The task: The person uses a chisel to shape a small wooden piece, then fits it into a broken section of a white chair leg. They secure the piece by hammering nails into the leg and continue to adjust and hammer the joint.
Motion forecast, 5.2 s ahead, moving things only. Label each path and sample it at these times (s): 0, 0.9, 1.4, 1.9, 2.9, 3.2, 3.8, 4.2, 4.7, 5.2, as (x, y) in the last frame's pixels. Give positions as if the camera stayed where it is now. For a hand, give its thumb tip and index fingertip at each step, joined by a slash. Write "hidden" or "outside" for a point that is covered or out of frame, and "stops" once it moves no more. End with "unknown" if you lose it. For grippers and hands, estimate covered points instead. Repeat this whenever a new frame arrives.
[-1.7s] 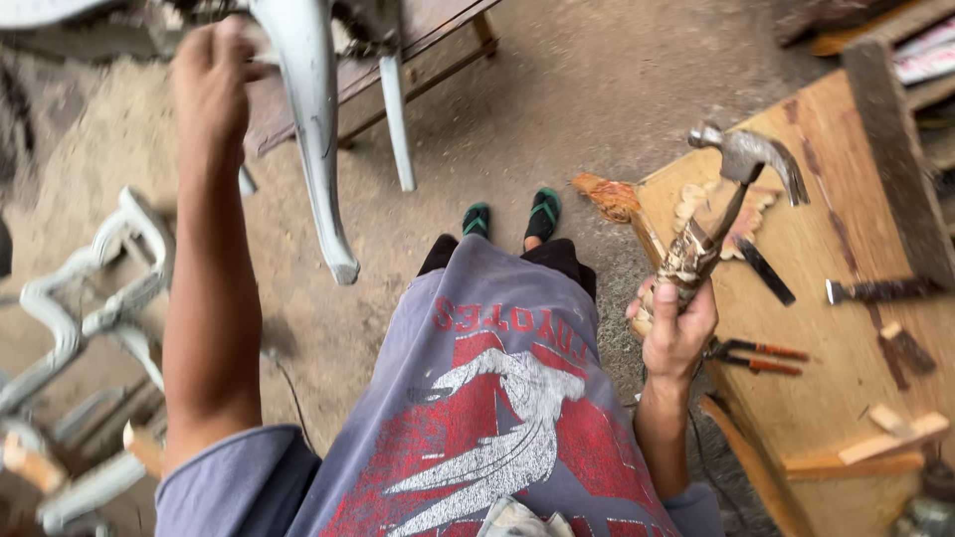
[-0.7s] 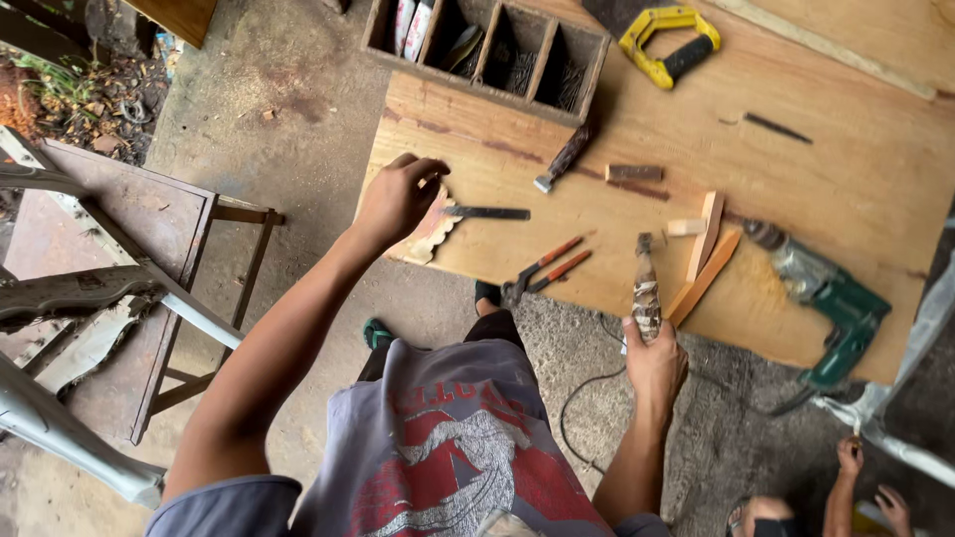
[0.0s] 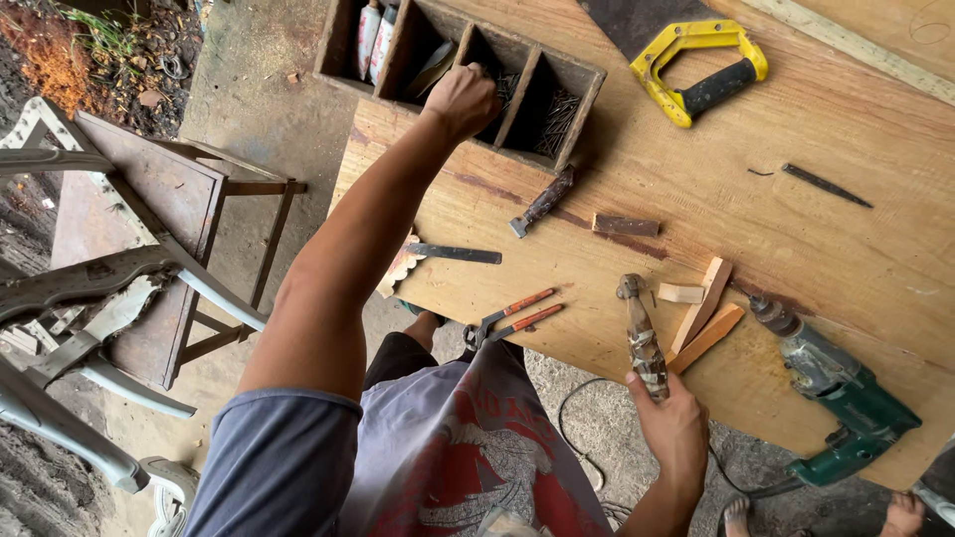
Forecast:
claw hammer with wrapped handle: (643, 340) (612, 254) (291, 391) (103, 514) outside outside outside outside (26, 500) (24, 517)
small metal nail: hidden hidden outside (6, 489) (1, 494) hidden hidden hidden hidden hidden
left hand: (485, 93)/(464, 107) (252, 307)/(236, 287) outside (16, 489)/outside (10, 494)/(2, 496) (4, 501)/outside (20, 506)/(56, 472) (40, 489)/(76, 455) (39, 487)/(75, 453) (34, 495)/(71, 462)
right hand: (629, 376)/(649, 381) (616, 305)/(636, 303) (324, 446)/(350, 415) outside/(135, 522) outside outside outside/(40, 536) outside outside/(88, 511) outside/(61, 524)

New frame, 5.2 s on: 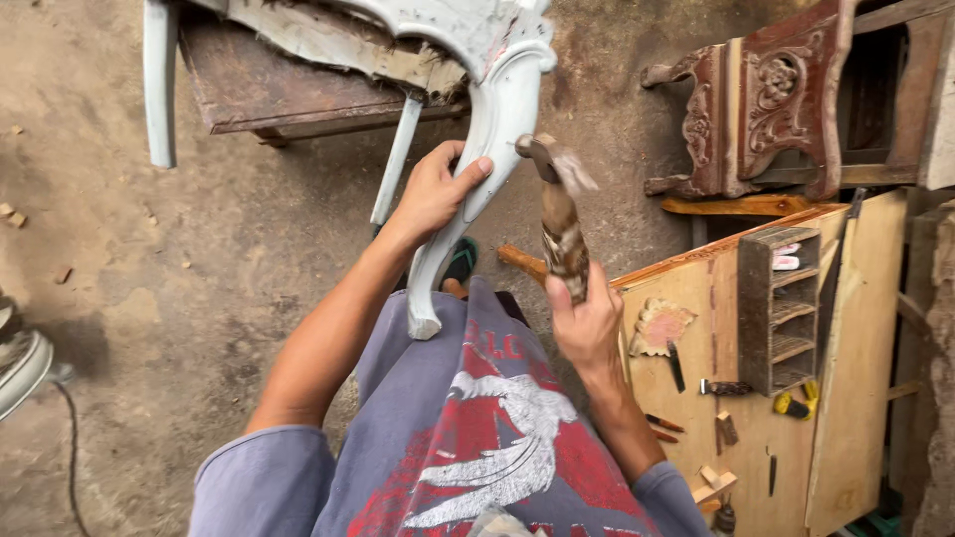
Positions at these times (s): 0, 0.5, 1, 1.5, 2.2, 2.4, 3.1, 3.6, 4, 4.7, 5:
claw hammer with wrapped handle: (560, 221) (645, 273) (572, 241) (564, 224) (558, 310) (529, 340) (448, 350) (383, 358) (400, 374) (357, 225) (376, 305)
left hand: (488, 162)/(476, 154) (487, 160)/(477, 152) (489, 160)/(477, 149) (489, 158)/(478, 149) (447, 167)/(435, 138) (322, 199)/(302, 169) (192, 302)/(190, 296) (170, 187)/(165, 203) (108, 179)/(104, 180) (72, 160)/(72, 163) (28, 192)/(30, 195)
right hand: (554, 282)/(575, 267) (575, 306)/(589, 275) (553, 285)/(580, 251) (554, 276)/(576, 262) (545, 345)/(545, 353) (518, 359)/(523, 374) (417, 420)/(420, 448) (380, 351)/(366, 367) (377, 376)/(374, 381) (302, 268)/(332, 276) (326, 325)/(358, 331)

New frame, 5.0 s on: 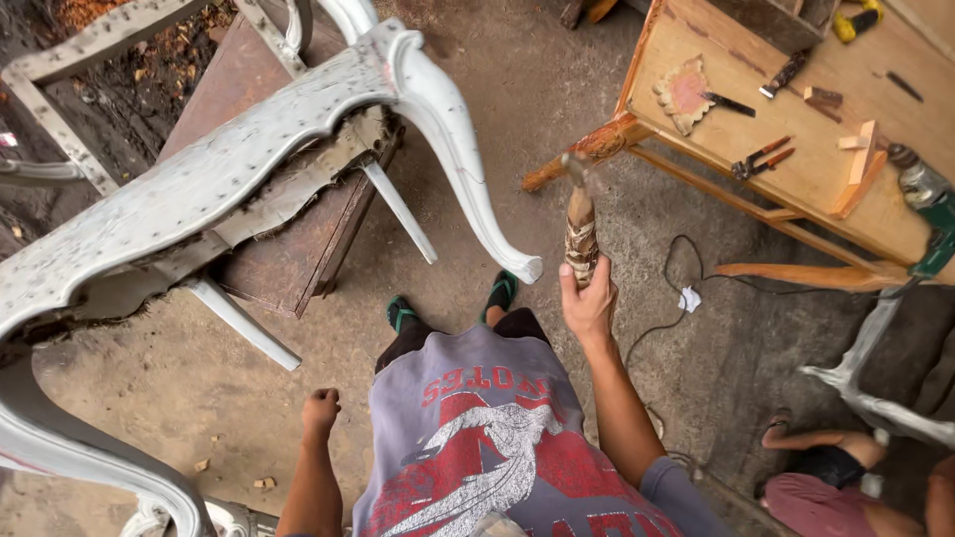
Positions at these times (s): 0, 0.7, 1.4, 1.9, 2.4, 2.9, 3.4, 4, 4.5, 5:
claw hammer with wrapped handle: (580, 227) (647, 236) (644, 142) (650, 186) (669, 175) (662, 183) (729, 176) (661, 189) (709, 218) (743, 281)
left hand: (340, 375)/(340, 380) (494, 283)/(491, 284) (551, 234)/(556, 229) (570, 234)/(567, 238) (577, 221)/(576, 223) (595, 214)/(588, 224) (587, 208)/(584, 226) (581, 211)/(579, 231) (561, 196)/(567, 200) (582, 175)/(558, 175)
right hand: (566, 267)/(585, 257) (658, 273)/(660, 271) (661, 192)/(663, 165) (665, 220)/(669, 198) (685, 235)/(681, 219) (674, 241)/(686, 208) (708, 232)/(709, 210) (652, 233)/(663, 210) (716, 259)/(715, 257) (743, 300)/(733, 306)

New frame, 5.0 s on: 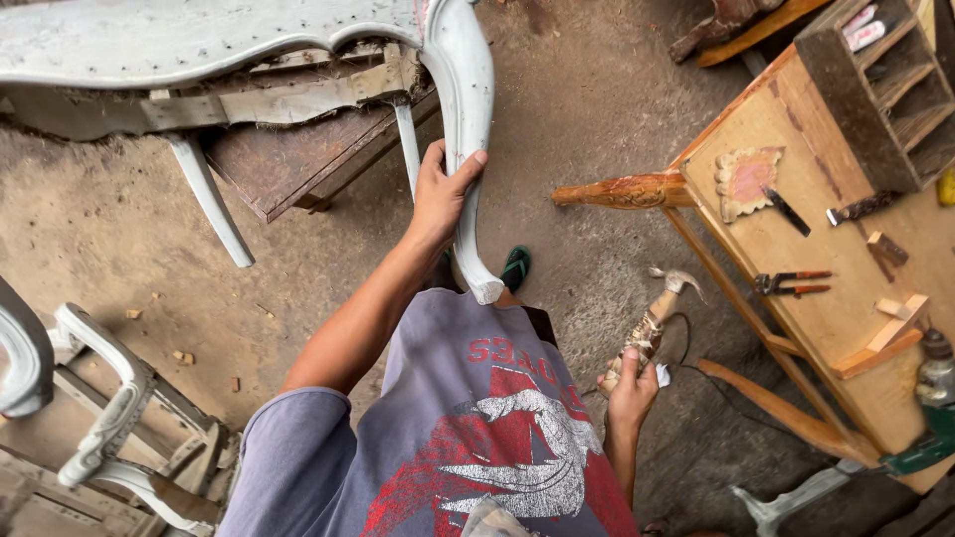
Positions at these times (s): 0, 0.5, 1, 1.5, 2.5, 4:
claw hammer with wrapped handle: (646, 331) (727, 337) (884, 349) (944, 316) stops
flat metal putty blade: (786, 210) (786, 210) (786, 210) (786, 210) (774, 244) (734, 254)
orange-handled pincers: (791, 283) (791, 283) (791, 283) (826, 306) (900, 288) (900, 288)
left hand: (481, 156)/(467, 149) (521, 199)/(518, 186) (809, 269)/(802, 259) (776, 264)/(754, 249) (779, 233)/(790, 162) (769, 247)/(780, 168)
right hand: (634, 351)/(625, 353) (709, 361)/(703, 361) (866, 367)/(877, 373) (845, 317)/(865, 298) (866, 254)/(874, 244) (821, 243)/(823, 241)

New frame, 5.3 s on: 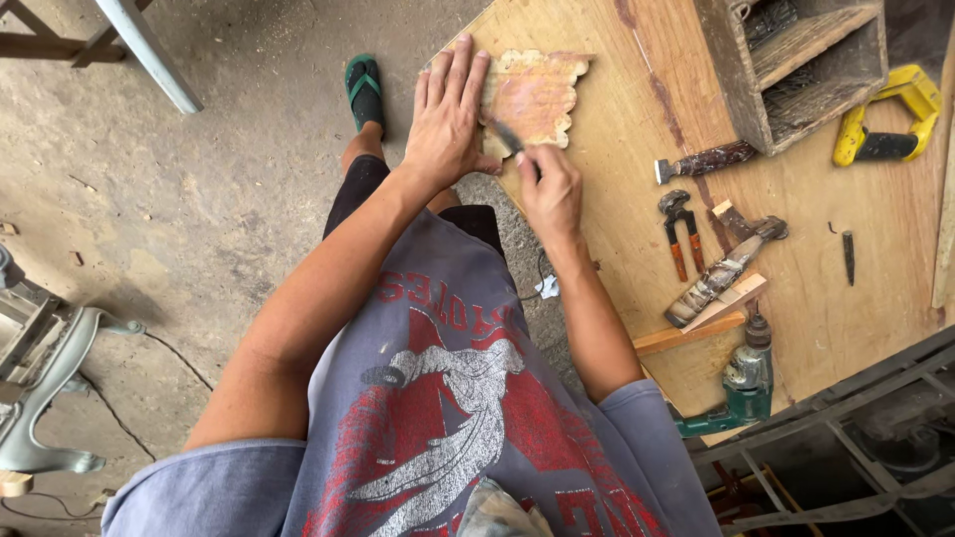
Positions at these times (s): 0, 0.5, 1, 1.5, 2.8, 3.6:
flat metal putty blade: (506, 137) (556, 93) (589, 84) (569, 136) (562, 83) (659, 145)
left hand: (496, 177)/(477, 53) (494, 176)/(477, 53) (495, 175)/(477, 52) (495, 174)/(478, 53) (493, 163)/(471, 40) (481, 139)/(489, 13)
right hand: (537, 147)/(538, 149) (550, 122)/(555, 122) (576, 123)/(578, 121) (570, 160)/(574, 157) (565, 122)/(566, 122) (653, 171)/(650, 172)

